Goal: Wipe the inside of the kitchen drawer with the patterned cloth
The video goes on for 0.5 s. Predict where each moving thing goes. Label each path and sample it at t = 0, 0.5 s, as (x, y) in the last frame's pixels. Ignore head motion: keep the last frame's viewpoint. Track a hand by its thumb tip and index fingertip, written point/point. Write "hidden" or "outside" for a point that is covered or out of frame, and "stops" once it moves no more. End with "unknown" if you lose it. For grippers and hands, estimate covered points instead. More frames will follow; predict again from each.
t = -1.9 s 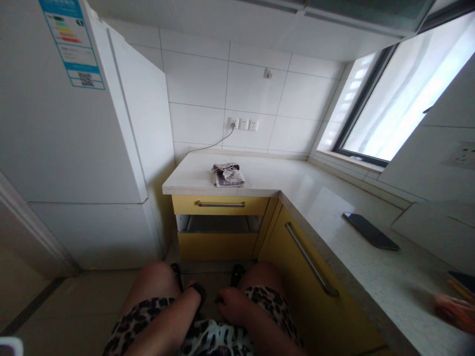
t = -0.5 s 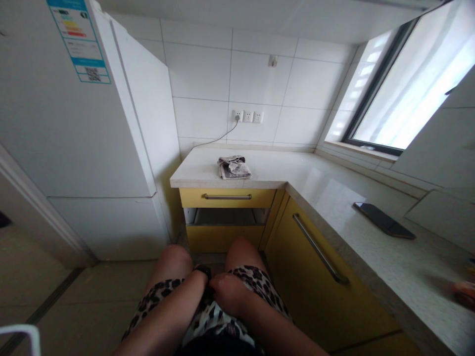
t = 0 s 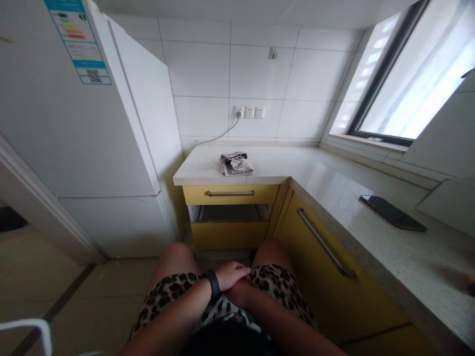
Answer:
left hand: (250, 268)/(249, 280) (231, 280)/(235, 276)

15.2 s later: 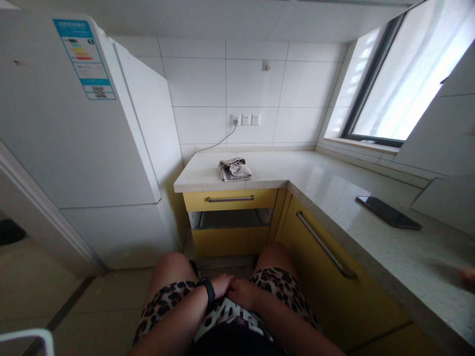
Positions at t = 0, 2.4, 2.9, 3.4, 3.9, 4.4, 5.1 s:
left hand: (233, 286)/(237, 288) (232, 286)/(237, 286) (233, 286)/(238, 286) (233, 285)/(238, 286) (233, 287)/(237, 287) (233, 286)/(237, 287) (231, 269)/(234, 279)

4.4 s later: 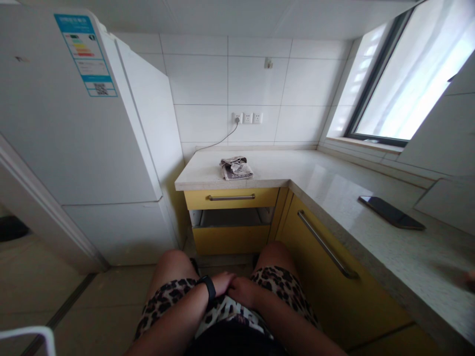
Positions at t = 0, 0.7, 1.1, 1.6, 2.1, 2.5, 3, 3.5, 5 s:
patterned beige and brown cloth: (237, 168) (237, 168) (237, 168) (237, 168) (237, 171) (235, 180) (240, 175) (240, 181) (244, 177)
left hand: (233, 284)/(237, 285) (232, 268)/(234, 277) (223, 248)/(224, 254) unknown

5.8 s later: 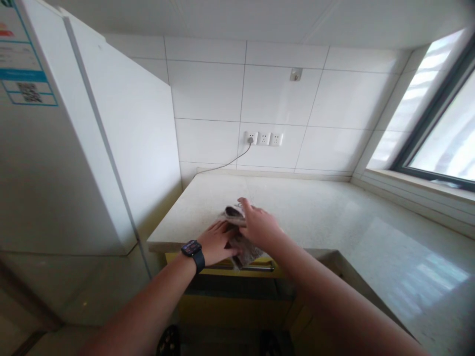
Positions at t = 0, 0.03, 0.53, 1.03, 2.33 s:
patterned beige and brown cloth: (243, 240) (241, 240) (243, 232) hidden (286, 223)
yellow drawer with metal handle: (235, 270) (235, 270) (235, 270) (235, 270) (239, 279)
left hand: (241, 254)/(242, 230) (239, 256)/(240, 232) (188, 281)/(200, 268) (185, 351)/(197, 340) (239, 290)/(233, 285)
right hand: (244, 226)/(240, 202) (241, 231)/(239, 205) (259, 247)/(243, 230) unknown

